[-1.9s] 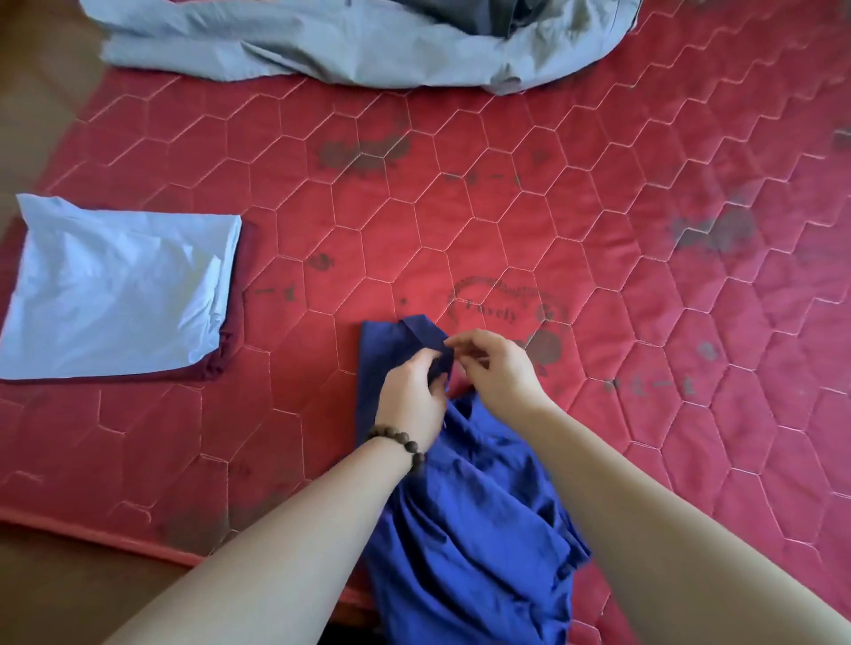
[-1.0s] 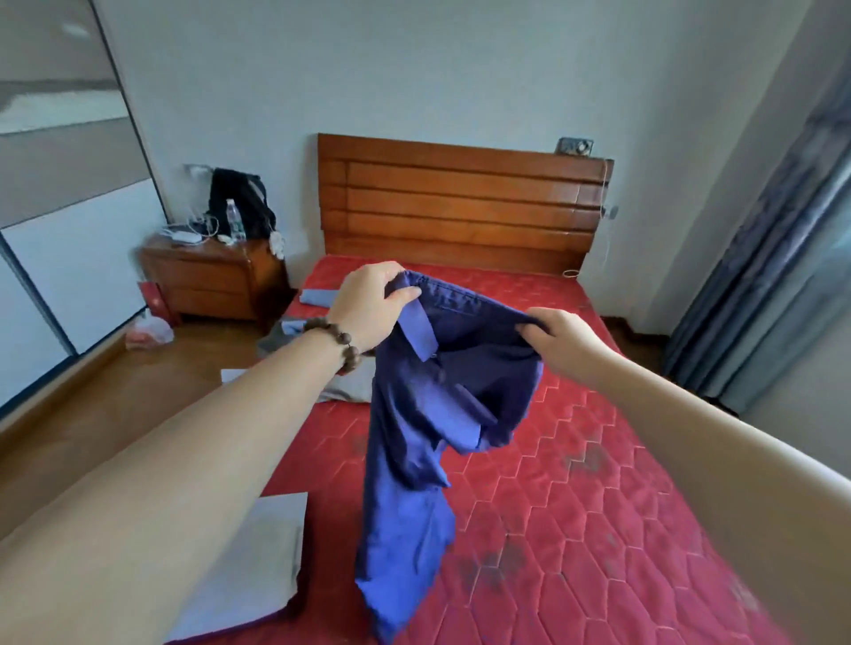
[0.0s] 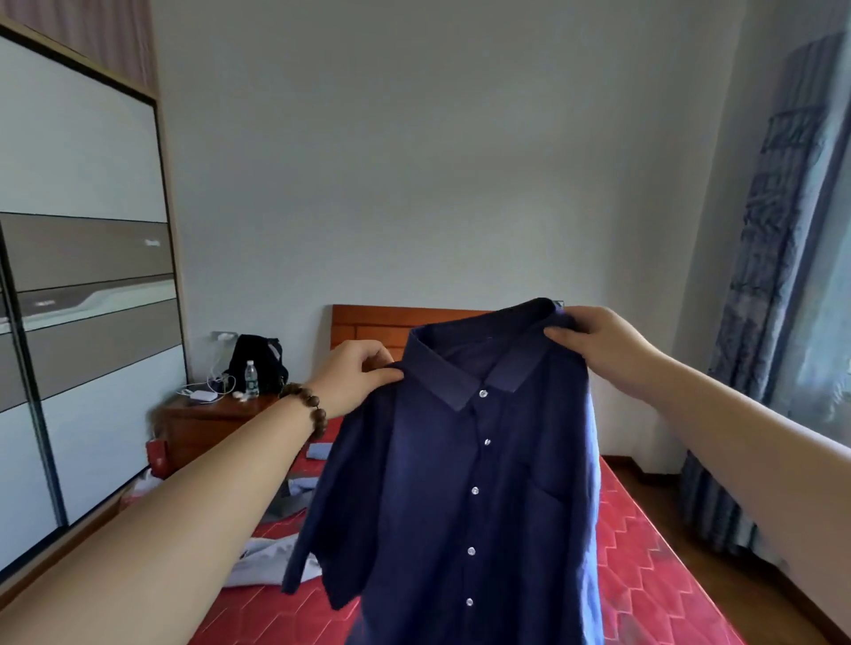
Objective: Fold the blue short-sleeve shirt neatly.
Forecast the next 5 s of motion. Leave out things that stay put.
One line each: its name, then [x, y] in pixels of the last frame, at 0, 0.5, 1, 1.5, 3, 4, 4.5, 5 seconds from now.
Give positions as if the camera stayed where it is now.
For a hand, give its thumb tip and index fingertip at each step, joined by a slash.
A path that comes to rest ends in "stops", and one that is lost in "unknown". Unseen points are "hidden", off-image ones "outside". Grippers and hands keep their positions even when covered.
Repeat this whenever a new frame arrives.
blue short-sleeve shirt: [472, 492] [481, 483] [484, 475] [459, 488] [516, 508] [557, 509] [511, 529] outside
left hand: [401, 369]/[392, 372] [419, 352]/[413, 360] [451, 333]/[439, 346] [492, 335]/[480, 345] [467, 411]/[465, 419] [475, 504]/[462, 513] [393, 456]/[384, 460] [362, 535]/[368, 537]
right hand: [544, 331]/[538, 335] [535, 324]/[531, 331] [498, 338]/[504, 336] [493, 351]/[479, 358] [532, 339]/[527, 342] [592, 333]/[569, 318] [625, 392]/[615, 386] [657, 521]/[660, 513]

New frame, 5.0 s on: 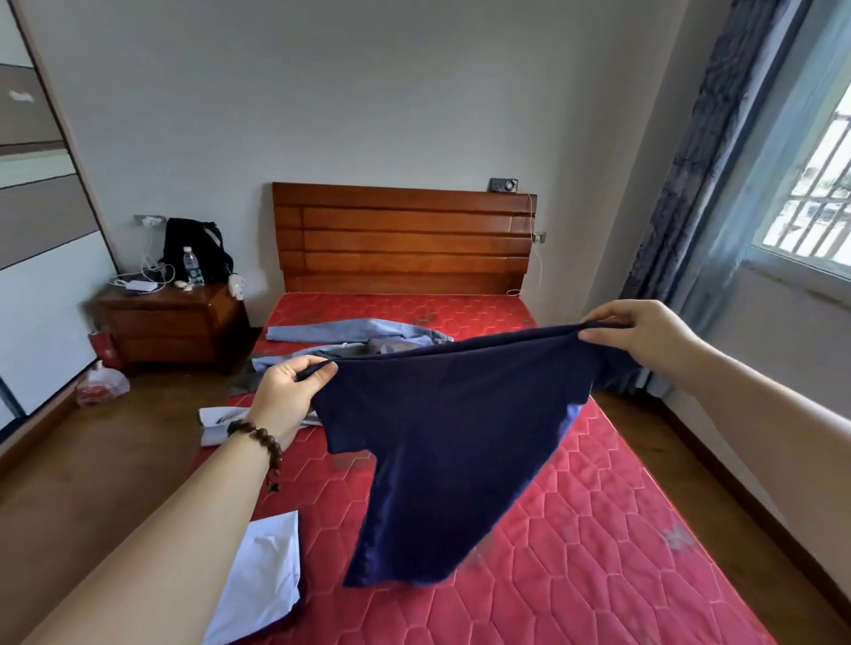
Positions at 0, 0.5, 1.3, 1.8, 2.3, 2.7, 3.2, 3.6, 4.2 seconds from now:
blue short-sleeve shirt: [455, 439] [485, 542] [464, 607] [453, 584] [447, 576] stops
left hand: [334, 366]/[339, 367] [349, 490]/[358, 494] [361, 503]/[363, 511] [356, 487]/[355, 492] [388, 487]/[373, 488] [381, 476]/[366, 473] [422, 488]/[409, 471] [431, 517]/[424, 498] [443, 609]/[431, 582]
right hand: [577, 334]/[579, 328] [666, 421]/[664, 414] [485, 442]/[482, 438] [451, 432]/[451, 425] [425, 465]/[417, 450] [420, 450]/[421, 430] [425, 463]/[420, 451] [434, 511]/[434, 494] [466, 596]/[467, 569]

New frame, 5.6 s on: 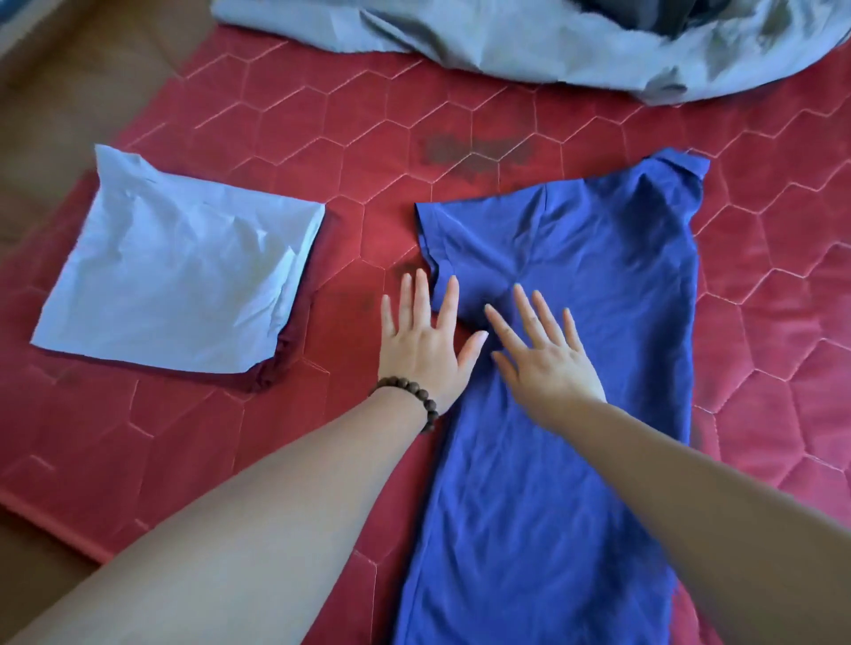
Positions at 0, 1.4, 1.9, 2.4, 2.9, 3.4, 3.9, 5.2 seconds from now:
blue short-sleeve shirt: [565, 432] [574, 377] [568, 405] [564, 404] [557, 403] stops
left hand: [478, 331]/[448, 277] [488, 307]/[452, 274] [507, 357]/[515, 302] [499, 351]/[522, 323] [541, 321]/[548, 311] [553, 353]/[557, 299] [551, 353]/[555, 299] outside/[428, 644]
right hand: [498, 349]/[497, 300] [572, 253]/[552, 262] [569, 286]/[597, 281] [598, 277]/[611, 272] [574, 276]/[562, 256] [554, 240]/[550, 204] [592, 302]/[596, 270] outside

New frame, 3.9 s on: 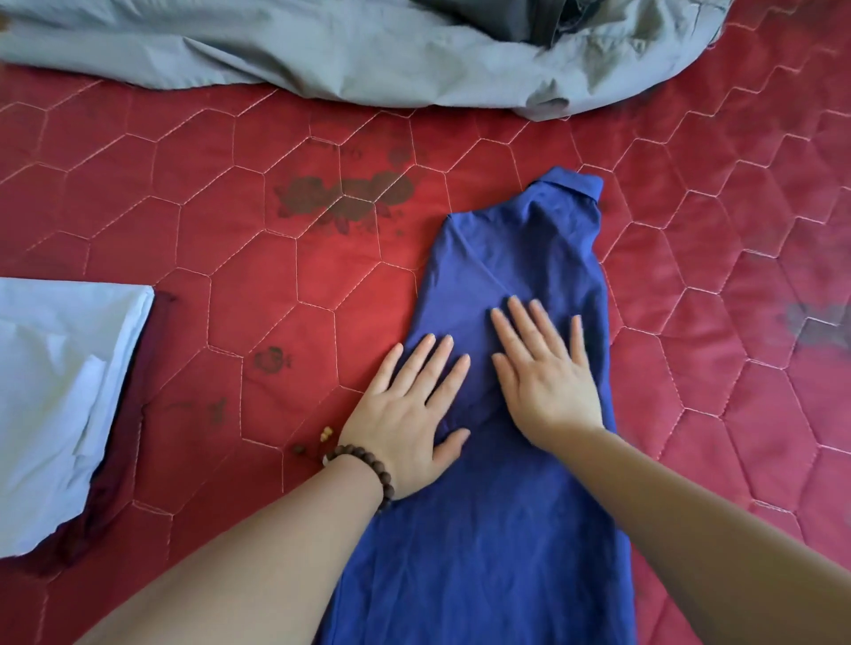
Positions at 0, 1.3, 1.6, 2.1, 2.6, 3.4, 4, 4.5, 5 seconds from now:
blue short-sleeve shirt: [492, 446] [492, 446] [480, 454] [480, 412] [480, 413] [479, 425] [486, 448] [488, 465] [494, 463]
left hand: [459, 426]/[456, 357] outside outside [343, 613]/outside [343, 570]/[336, 593] outside [352, 556]/[342, 535] [366, 539]/[342, 541] [385, 499]/[369, 459]
right hand: [498, 355]/[499, 314] outside outside [592, 637]/outside [627, 616]/outside outside [603, 570]/[622, 536] [602, 525]/[600, 501] [610, 497]/[616, 449]

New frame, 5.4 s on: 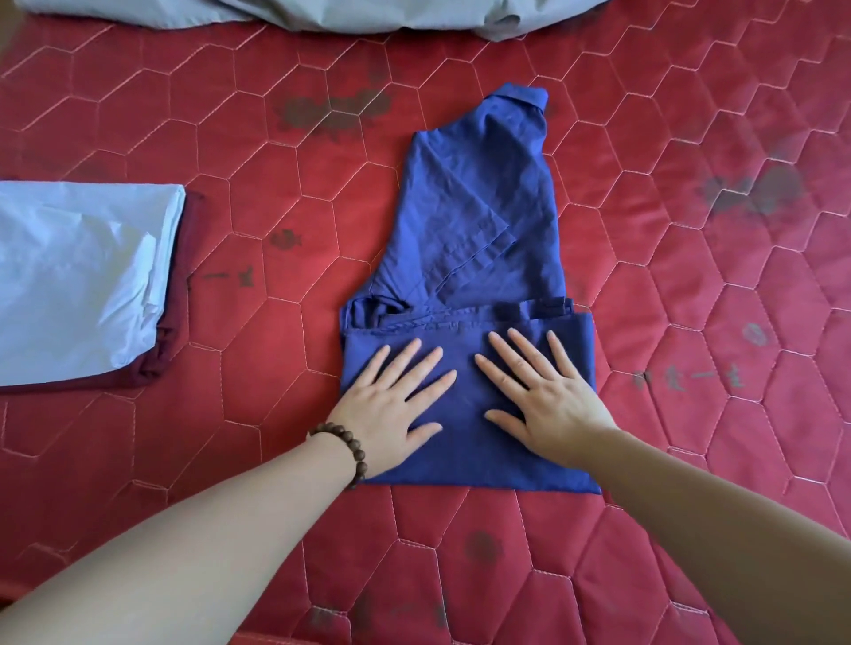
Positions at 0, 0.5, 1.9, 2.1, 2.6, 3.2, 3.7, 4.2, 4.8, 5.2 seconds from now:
blue short-sleeve shirt: [472, 313] [472, 313] [443, 363] [443, 350] [441, 335] [436, 327] [449, 322] [434, 332] [442, 366] [510, 77]
left hand: [433, 422]/[443, 372] [409, 508]/[430, 437] [303, 263]/[283, 317] [315, 238]/[317, 286] [330, 256]/[317, 280] [320, 319]/[296, 350] [357, 315]/[344, 305] [503, 292]/[586, 271] [453, 294]/[449, 275] [451, 12]/outside
right hand: [491, 411]/[485, 357] [514, 482]/[498, 415] [545, 325]/[550, 315] [545, 263]/[553, 286] [543, 254]/[553, 273] [528, 312]/[557, 340] [535, 308]/[550, 318] [508, 331]/[537, 328] [518, 289]/[527, 282] [623, 66]/[621, 26]

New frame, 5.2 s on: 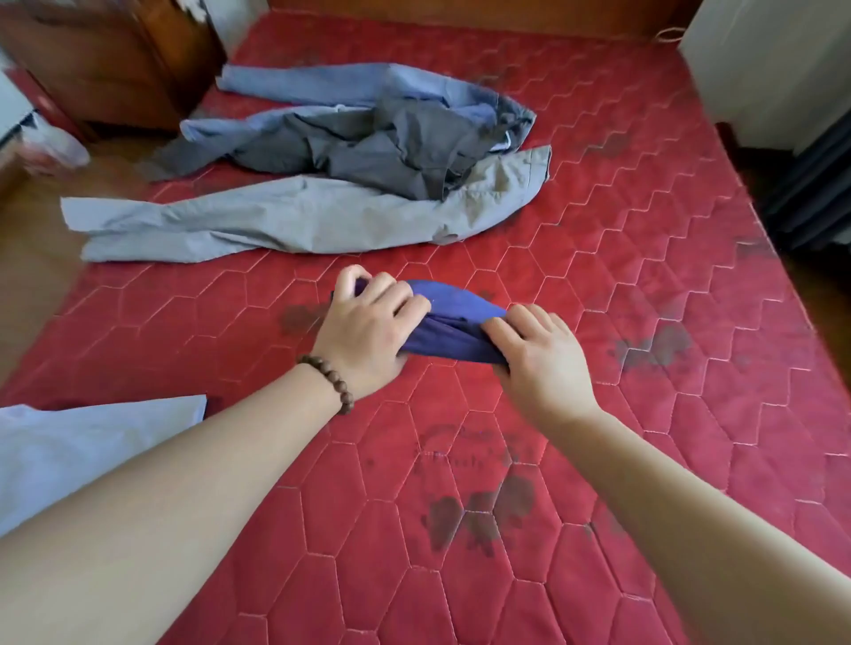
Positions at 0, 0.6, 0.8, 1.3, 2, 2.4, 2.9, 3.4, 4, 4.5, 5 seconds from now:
blue short-sleeve shirt: [445, 323] [435, 420] [433, 426] [396, 561] [402, 559] [399, 568] [349, 595] [113, 561] [76, 497] stops
left hand: [395, 335]/[412, 316] [384, 502]/[398, 489] [374, 519]/[383, 522] [284, 595]/[304, 551] [335, 574]/[296, 528] [334, 564]/[311, 591] [277, 580]/[277, 582] [18, 538]/[26, 542] outside outside [90, 476]/[98, 432]
right hand: [506, 355]/[498, 338] [504, 518]/[484, 498] [506, 530]/[487, 514] outside [415, 494]/[424, 481] [427, 525]/[454, 480] [401, 568]/[409, 543] [185, 518]/[181, 480] [120, 494]/[147, 486] [129, 477]/[156, 441] [123, 462]/[153, 425]

